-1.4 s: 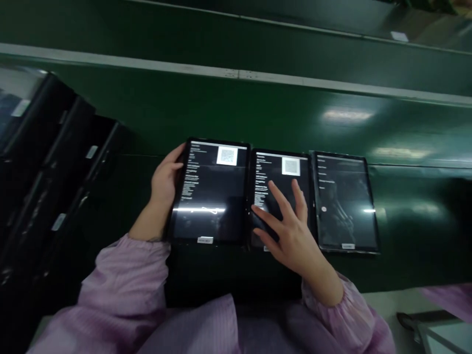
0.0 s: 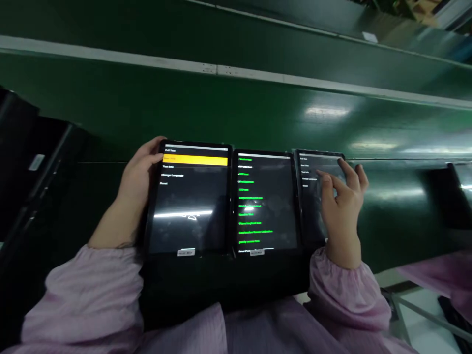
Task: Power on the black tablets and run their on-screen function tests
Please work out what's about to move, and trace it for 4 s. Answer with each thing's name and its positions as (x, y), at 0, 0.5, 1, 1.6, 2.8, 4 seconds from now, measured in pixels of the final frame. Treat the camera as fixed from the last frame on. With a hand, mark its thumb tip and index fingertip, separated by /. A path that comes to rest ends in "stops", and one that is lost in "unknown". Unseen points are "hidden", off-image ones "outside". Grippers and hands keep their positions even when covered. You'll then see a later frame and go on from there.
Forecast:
left hand: (167, 153)/(164, 136) (167, 157)/(164, 138) (167, 158)/(165, 138) (168, 158)/(164, 138) (169, 157)/(165, 138) (158, 166)/(164, 137)
right hand: (326, 175)/(312, 172) (322, 174)/(309, 171) (324, 174)/(311, 171) (322, 183)/(308, 183) (330, 180)/(315, 177) (288, 186)/(275, 180)

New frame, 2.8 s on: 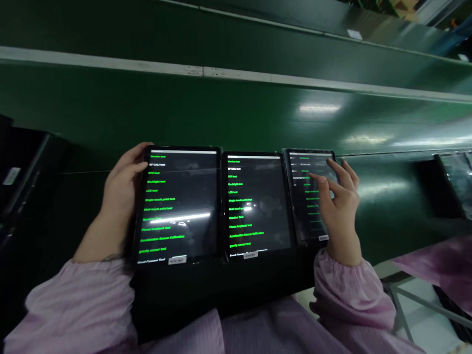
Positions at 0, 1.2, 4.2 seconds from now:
left hand: (153, 163)/(149, 144) (141, 173)/(147, 142) unknown
right hand: (319, 177)/(305, 174) (277, 186)/(265, 181) (263, 220)/(263, 203)

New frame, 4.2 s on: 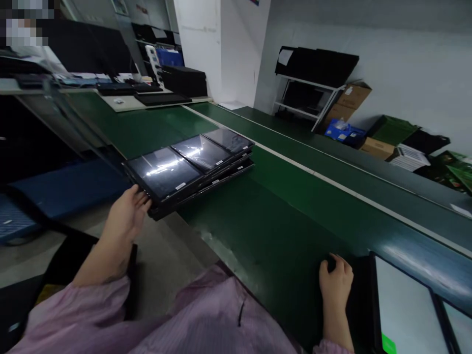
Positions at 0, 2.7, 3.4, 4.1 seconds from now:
tray of three black tablets: (188, 162) (271, 233) (280, 227) (282, 223)
left hand: (136, 183)/(142, 184) (218, 212)/(213, 199) (269, 192)/(266, 189) (269, 191)/(266, 189)
right hand: (322, 260)/(324, 254) (329, 248)/(338, 251) (340, 246)/(345, 249) (338, 244)/(342, 247)

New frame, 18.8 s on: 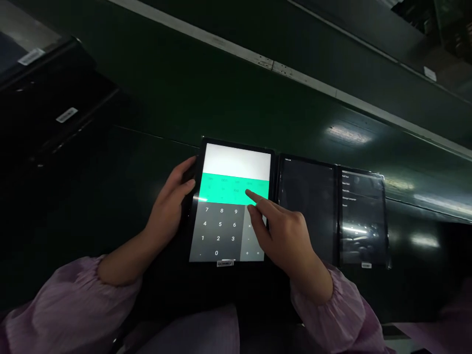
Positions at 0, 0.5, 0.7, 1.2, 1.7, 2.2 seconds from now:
left hand: (196, 176)/(194, 159) (201, 190)/(196, 159) (201, 198)/(196, 158) (205, 203)/(195, 156) (199, 203)/(194, 156) (203, 191)/(196, 156)
right hand: (253, 204)/(244, 207) (264, 200)/(255, 207) (255, 209)/(247, 223) (270, 199)/(255, 194) (261, 203)/(248, 193) (316, 192)/(300, 199)

